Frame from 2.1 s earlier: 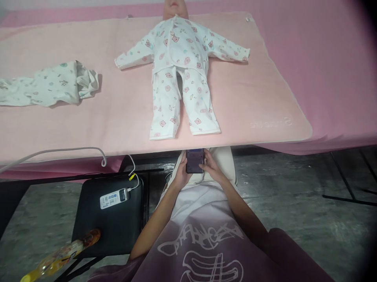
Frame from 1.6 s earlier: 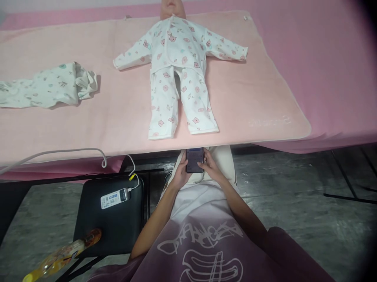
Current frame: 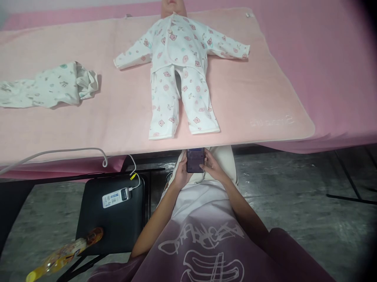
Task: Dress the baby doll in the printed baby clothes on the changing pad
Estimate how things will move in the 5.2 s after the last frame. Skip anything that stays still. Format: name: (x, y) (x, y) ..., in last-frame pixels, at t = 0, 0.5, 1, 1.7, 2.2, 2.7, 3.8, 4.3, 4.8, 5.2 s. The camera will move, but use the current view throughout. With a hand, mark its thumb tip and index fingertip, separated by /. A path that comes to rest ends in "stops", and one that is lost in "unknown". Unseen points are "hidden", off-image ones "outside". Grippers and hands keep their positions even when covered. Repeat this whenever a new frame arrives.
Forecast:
left hand: (187, 157)/(191, 147) (192, 161)/(190, 147) (188, 157)/(190, 146) (195, 161)/(190, 147) (190, 160)/(192, 147) (190, 156)/(190, 147) (193, 162)/(191, 147) (193, 162)/(191, 148) (190, 158)/(191, 147) (192, 159)/(191, 147)

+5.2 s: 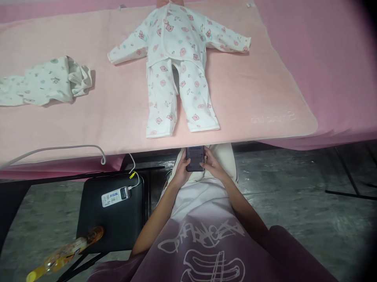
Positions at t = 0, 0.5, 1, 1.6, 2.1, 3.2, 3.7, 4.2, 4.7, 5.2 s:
right hand: (197, 164)/(199, 144) (197, 164)/(199, 144) (199, 163)/(198, 144) (204, 155)/(199, 146) (201, 158)/(199, 145) (200, 158)/(199, 145) (202, 156)/(199, 145) (203, 155)/(199, 145) (198, 164)/(199, 144) (203, 157)/(199, 146)

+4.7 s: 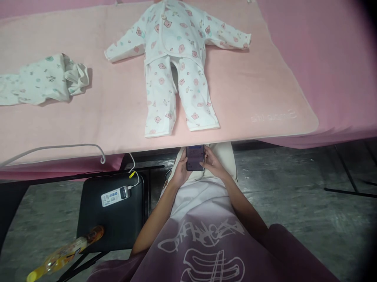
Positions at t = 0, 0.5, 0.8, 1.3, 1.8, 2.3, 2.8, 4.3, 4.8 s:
white baby shirt with pink print: (174, 30) (174, 30) (174, 30) (174, 30) (174, 30) (174, 30) (174, 30) (174, 30) (174, 38)
left hand: (188, 157)/(189, 144) (188, 157)/(190, 145) (188, 156)/(189, 145) (188, 156)/(189, 145) (189, 155)/(190, 144) (185, 153)/(189, 145) (186, 148)/(187, 146) (126, 60)/(142, 77) (178, 16)/(159, 12)
right hand: (198, 163)/(198, 143) (203, 156)/(198, 145) (203, 154)/(199, 145) (202, 155)/(199, 145) (199, 159)/(198, 144) (194, 162)/(198, 144) (199, 147)/(196, 142) (230, 93)/(231, 109) (166, 28)/(181, 14)

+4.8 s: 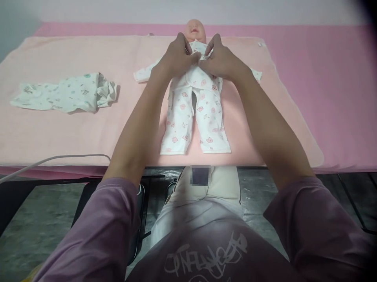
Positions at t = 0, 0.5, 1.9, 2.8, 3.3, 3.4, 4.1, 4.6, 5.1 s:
right hand: (193, 64)/(207, 55) (196, 69)/(203, 60) (215, 106)/(217, 104) (203, 175)/(211, 165) (205, 177)/(210, 169) (206, 175)/(210, 170) (205, 173)/(211, 170) stops

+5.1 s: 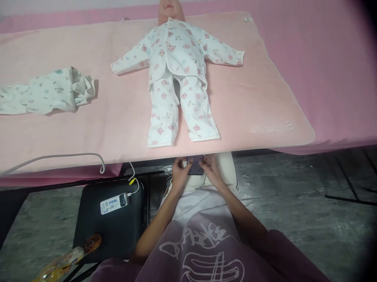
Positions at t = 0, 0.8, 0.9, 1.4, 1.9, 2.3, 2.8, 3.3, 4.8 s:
right hand: (199, 162)/(205, 160) (199, 166)/(205, 156) (199, 166)/(205, 156) (198, 166)/(205, 156) (196, 166)/(205, 157) (200, 165)/(205, 157) (202, 164)/(205, 158) (200, 166)/(205, 156) (205, 156)/(203, 159)

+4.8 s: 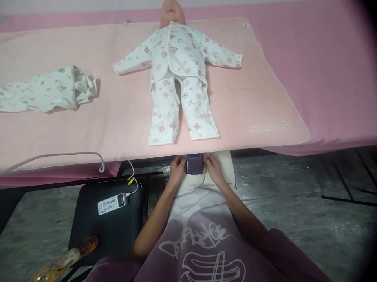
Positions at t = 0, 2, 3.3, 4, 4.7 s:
white baby shirt with pink print: (177, 50) (177, 50) (173, 57) (172, 56) (175, 64)
right hand: (204, 156)/(202, 159) (203, 176)/(200, 182) (169, 55)/(173, 53) (169, 51)/(173, 54) (167, 39)/(177, 41)

